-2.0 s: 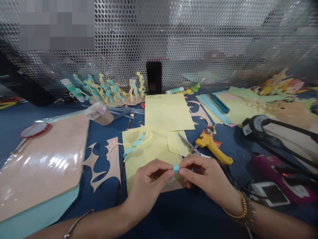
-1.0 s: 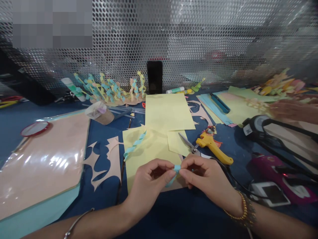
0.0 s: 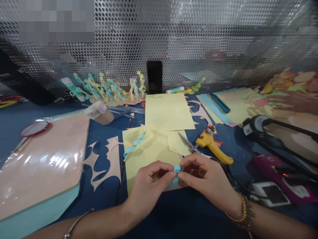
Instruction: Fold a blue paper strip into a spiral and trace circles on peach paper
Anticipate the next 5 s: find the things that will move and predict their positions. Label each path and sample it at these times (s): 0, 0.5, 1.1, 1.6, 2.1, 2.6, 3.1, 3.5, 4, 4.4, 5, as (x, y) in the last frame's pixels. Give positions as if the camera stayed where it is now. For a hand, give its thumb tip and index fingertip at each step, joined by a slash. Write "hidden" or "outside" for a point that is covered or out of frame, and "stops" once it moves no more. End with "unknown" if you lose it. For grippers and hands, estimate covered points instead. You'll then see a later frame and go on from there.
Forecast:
light blue paper strip: (177, 169) (177, 170) (179, 170) (176, 173) (176, 171) (174, 139) (172, 142) (175, 143) (174, 143) (175, 143) (176, 142)
left hand: (175, 172)/(175, 174) (175, 171)/(175, 172) (175, 174)/(175, 163) (178, 177)/(179, 172) (178, 175)/(178, 170) (177, 141)/(178, 139) (173, 142)/(173, 144) (174, 141)/(173, 145) (174, 144)/(176, 146) (174, 143)/(176, 144) (177, 144)/(178, 140)
right hand: (178, 174)/(179, 168) (181, 171)/(179, 173) (182, 171)/(184, 173) (180, 173)/(181, 176) (179, 170)/(182, 174) (176, 139)/(179, 145) (177, 142)/(179, 146) (176, 144)/(178, 148) (177, 143)/(179, 148) (177, 143)/(179, 148) (179, 140)/(181, 145)

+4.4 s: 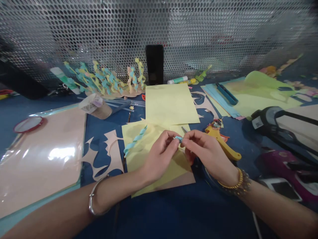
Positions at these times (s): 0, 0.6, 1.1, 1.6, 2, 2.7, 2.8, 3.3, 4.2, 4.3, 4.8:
left hand: (178, 139)/(181, 140) (181, 140)/(182, 136) (178, 139)/(180, 134) (179, 139)/(180, 135) (180, 141)/(179, 141) (180, 142)/(181, 136) (180, 141)/(180, 137) (179, 138)/(182, 138) (181, 141)/(179, 141) (182, 144)/(181, 141) (181, 141)/(179, 145)

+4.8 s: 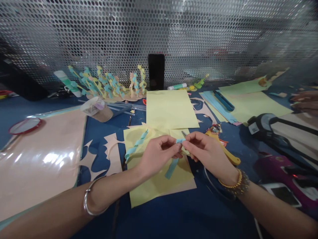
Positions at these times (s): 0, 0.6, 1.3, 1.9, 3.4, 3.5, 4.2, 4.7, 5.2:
left hand: (183, 145)/(180, 148) (182, 143)/(181, 146) (182, 143)/(181, 147) (180, 142)/(181, 144) (179, 139)/(178, 141) (178, 138)/(179, 142) (178, 139)/(178, 143) (178, 138)/(178, 142) (180, 144)/(179, 139)

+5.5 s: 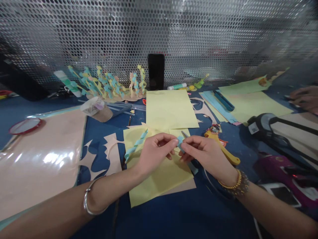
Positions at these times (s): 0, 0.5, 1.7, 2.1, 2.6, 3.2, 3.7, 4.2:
light blue paper strip: (180, 141) (180, 142) (184, 147) (182, 147) (183, 141) (181, 143) stops
left hand: (179, 140)/(178, 142) (177, 137)/(177, 146) (176, 149)/(180, 140) (175, 150)/(180, 145) (180, 144)/(179, 144) (179, 142)/(181, 144) (180, 143)/(179, 145) (179, 140)/(178, 144)
right hand: (180, 144)/(179, 148) (181, 144)/(180, 148) (192, 156)/(188, 158) (192, 154)/(186, 158) (184, 143)/(187, 146) (185, 139)/(184, 144) (184, 141)/(183, 146) (186, 138)/(185, 144)

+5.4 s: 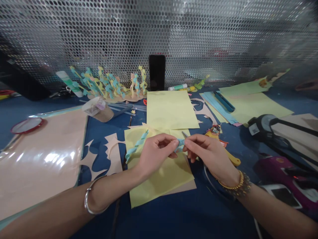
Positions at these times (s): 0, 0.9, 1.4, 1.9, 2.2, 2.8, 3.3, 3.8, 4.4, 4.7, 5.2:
light blue paper strip: (180, 143) (181, 143) (181, 143) (182, 144) (180, 142) (174, 134) (176, 130) (174, 134) (172, 131) stops
left hand: (179, 142)/(179, 145) (179, 140)/(180, 145) (180, 141)/(178, 144) (180, 141)/(179, 143) (178, 140)/(179, 143) (174, 133)/(172, 135) (176, 129)/(171, 131) (175, 133)/(172, 135) (175, 133)/(172, 134) (174, 133)/(172, 135) (171, 129)/(171, 132)
right hand: (185, 141)/(183, 146) (183, 145)/(185, 149) (183, 145)/(185, 148) (182, 145)/(185, 147) (181, 145)/(181, 147) (178, 133)/(176, 133) (182, 115)/(178, 117) (175, 131)/(176, 134) (176, 129)/(176, 133) stops

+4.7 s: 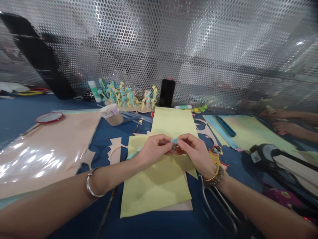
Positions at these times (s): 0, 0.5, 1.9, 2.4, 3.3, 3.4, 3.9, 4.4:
left hand: (176, 144)/(174, 146) (174, 139)/(173, 143) stops

